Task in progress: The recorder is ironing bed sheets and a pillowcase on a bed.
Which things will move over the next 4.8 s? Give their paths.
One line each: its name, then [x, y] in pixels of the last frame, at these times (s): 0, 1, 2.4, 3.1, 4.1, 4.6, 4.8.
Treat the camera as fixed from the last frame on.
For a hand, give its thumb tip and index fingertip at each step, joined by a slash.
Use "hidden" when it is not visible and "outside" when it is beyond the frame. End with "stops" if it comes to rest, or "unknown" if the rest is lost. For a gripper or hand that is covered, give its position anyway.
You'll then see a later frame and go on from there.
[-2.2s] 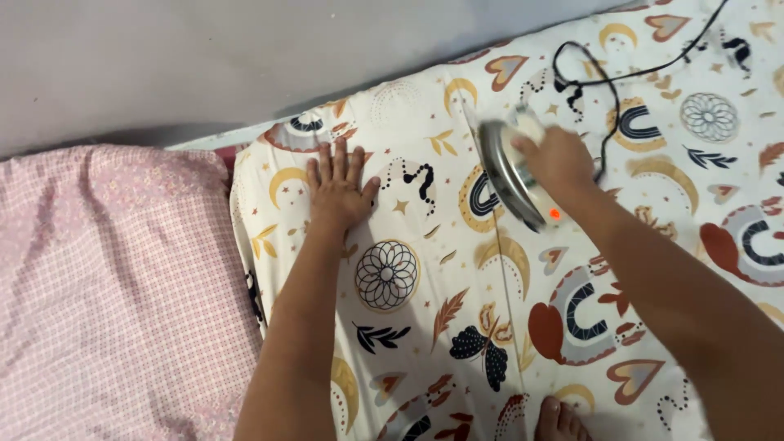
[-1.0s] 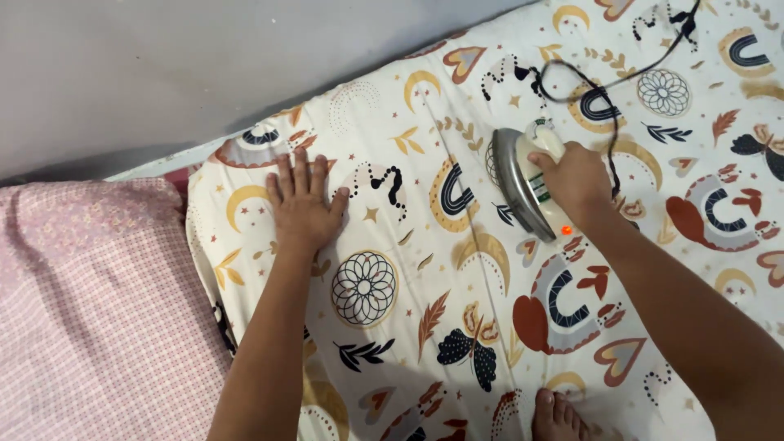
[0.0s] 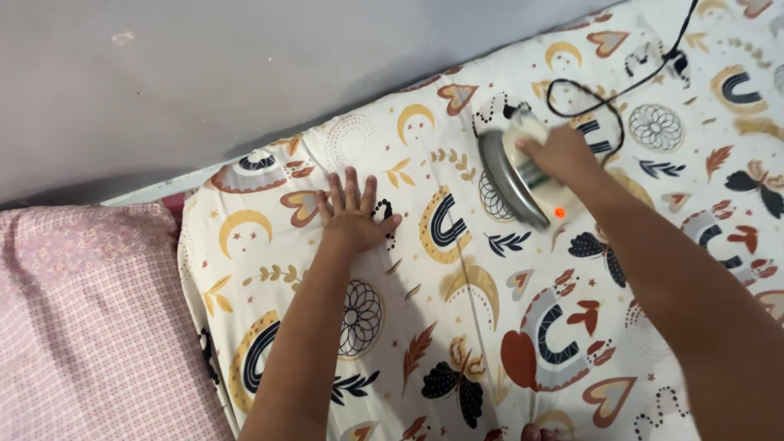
cream and silver corded iron: [524, 172] [528, 165] [466, 187] [390, 203] [353, 230] [469, 139] [486, 140]
left hand: [402, 218]/[372, 176] [402, 214]/[373, 172] [372, 209]/[351, 180] [259, 228]/[246, 204] [261, 223]/[253, 201] stops
right hand: [517, 142]/[549, 157] [527, 138]/[556, 147] [456, 163]/[471, 168] [372, 193]/[400, 187] [332, 220]/[349, 207] [456, 111]/[481, 118] [474, 107]/[494, 124]

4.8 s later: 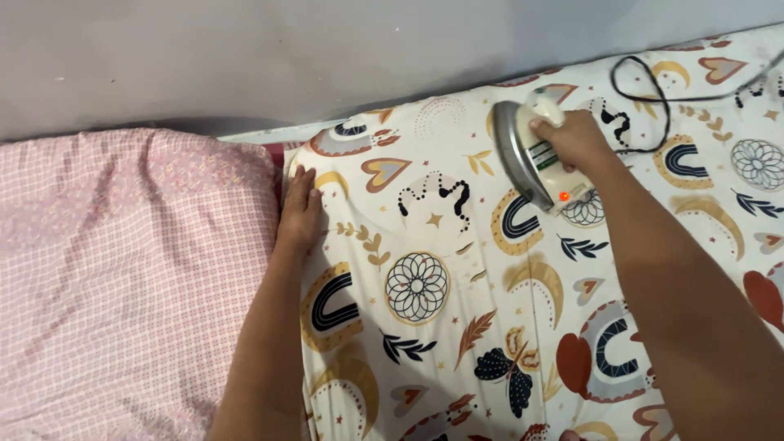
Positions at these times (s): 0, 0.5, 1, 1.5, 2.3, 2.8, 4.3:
cream and silver corded iron: [537, 154] [406, 240] [530, 216] [453, 249] [454, 250] [415, 212] [388, 260]
left hand: [315, 191]/[311, 171] [296, 174]/[312, 170] [309, 188]/[302, 170] [315, 190]/[304, 170] [329, 201]/[322, 206] [311, 192]/[289, 199] [304, 213]/[297, 204]
right hand: [531, 122]/[547, 142] [394, 228]/[404, 226] [521, 193]/[538, 197] [442, 236]/[454, 232] [442, 238]/[449, 240] [403, 198]/[425, 200] [386, 264]/[402, 250]

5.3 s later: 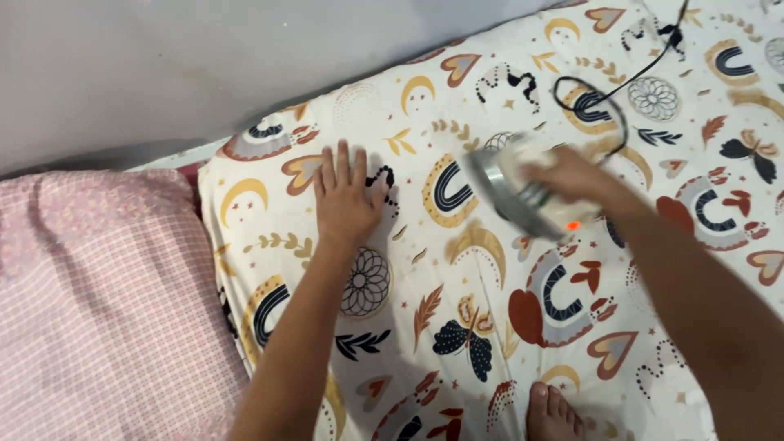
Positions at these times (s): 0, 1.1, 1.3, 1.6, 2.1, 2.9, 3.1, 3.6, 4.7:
cream and silver corded iron: [524, 189] [571, 157] [494, 161] [402, 183] [533, 140] [513, 166] [523, 143] [584, 74] [577, 76]
left hand: [377, 187]/[355, 150] [387, 193]/[361, 161] [384, 194]/[359, 164] [360, 187]/[347, 167] [360, 176]/[338, 150] [395, 140]/[379, 111] [395, 141]/[380, 110] [371, 154]/[356, 115] [447, 160]/[425, 126]
right hand: [521, 171]/[535, 180] [571, 128]/[583, 149] [490, 141]/[500, 152] [387, 172]/[408, 166] [530, 106]/[548, 127] [516, 142]/[532, 164] [528, 117]/[544, 139] [594, 42]/[614, 56] [571, 62]/[586, 57]

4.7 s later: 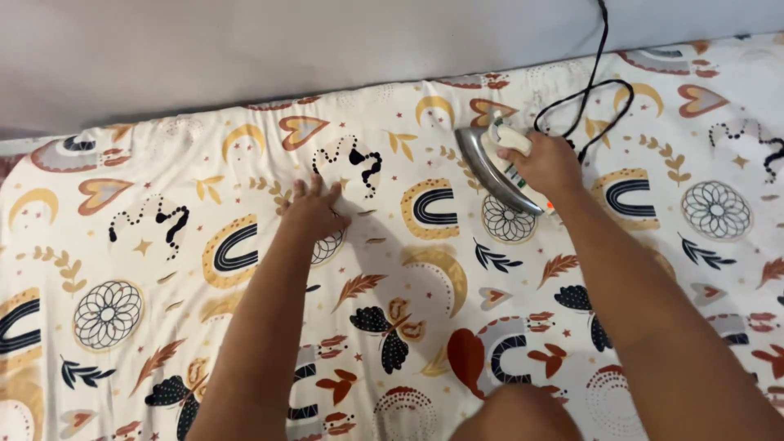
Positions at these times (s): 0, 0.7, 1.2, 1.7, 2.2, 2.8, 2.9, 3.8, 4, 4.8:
cream and silver corded iron: [506, 167] [490, 225] [429, 285] [473, 184] [492, 129] [521, 231] [531, 253] [557, 142] [563, 120] [623, 282]
left hand: [348, 224]/[338, 183] [363, 208]/[349, 169] [329, 216]/[320, 167] [332, 215]/[329, 175] [330, 215]/[327, 177] [331, 213]/[327, 174] [330, 213]/[326, 171] [366, 185]/[360, 150] [366, 186]/[360, 151] [374, 198]/[369, 161]
right hand: [496, 151]/[522, 148] [481, 204]/[506, 218] [429, 283]/[447, 258] [467, 160]/[502, 166] [488, 100]/[519, 108] [522, 206]/[553, 228] [532, 229]/[563, 249] [559, 116]/[590, 131] [565, 97]/[599, 111] [626, 257]/[662, 277]

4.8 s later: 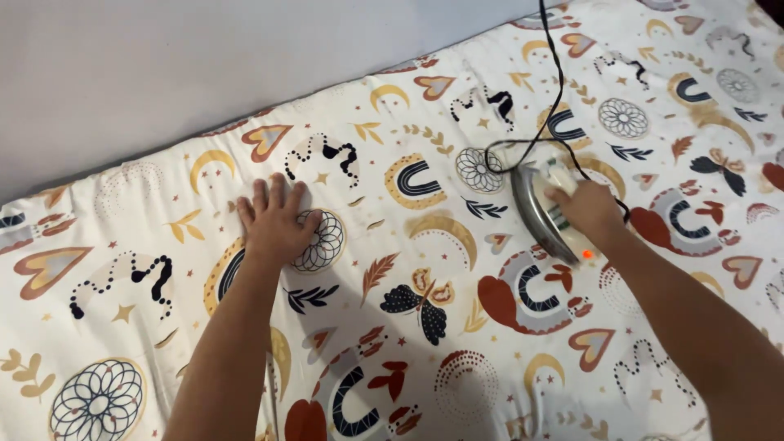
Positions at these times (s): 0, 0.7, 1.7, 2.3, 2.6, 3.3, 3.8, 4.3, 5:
cream and silver corded iron: [551, 212] [512, 101] [517, 214] [264, 283] [134, 279] [28, 221] outside outside outside
left hand: [318, 214]/[299, 181] [339, 192]/[315, 159] [324, 198]/[303, 170] [47, 308]/outside outside outside outside outside outside
right hand: [546, 190]/[576, 197] [510, 82]/[539, 82] [515, 193]/[540, 209] [258, 273]/[287, 258] [133, 256]/[176, 240] [25, 188]/[50, 147] outside outside outside

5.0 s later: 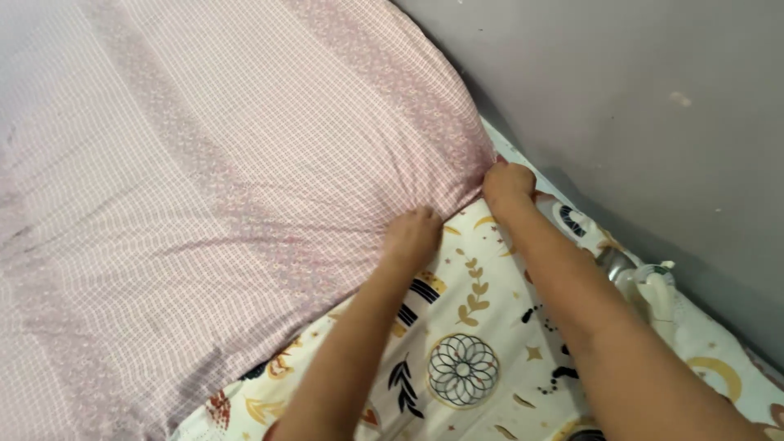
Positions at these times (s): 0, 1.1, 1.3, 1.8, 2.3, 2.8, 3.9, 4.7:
pink checked bed sheet: [208, 172] [163, 191] [93, 192] [57, 177] [72, 206] [119, 180] outside [36, 216]
left hand: [437, 229]/[433, 224] [316, 286]/[306, 277] [317, 293]/[317, 292] [315, 268]/[301, 270] [320, 267]/[315, 275] [369, 244]/[360, 237] [110, 357]/[116, 366] [147, 344]/[141, 343]
right hand: [498, 181]/[501, 184] [358, 268]/[349, 248] [349, 252]/[353, 248] [324, 252]/[342, 238] [347, 223]/[359, 223] [405, 196]/[422, 193] [197, 302]/[215, 297] [202, 322]/[217, 303]

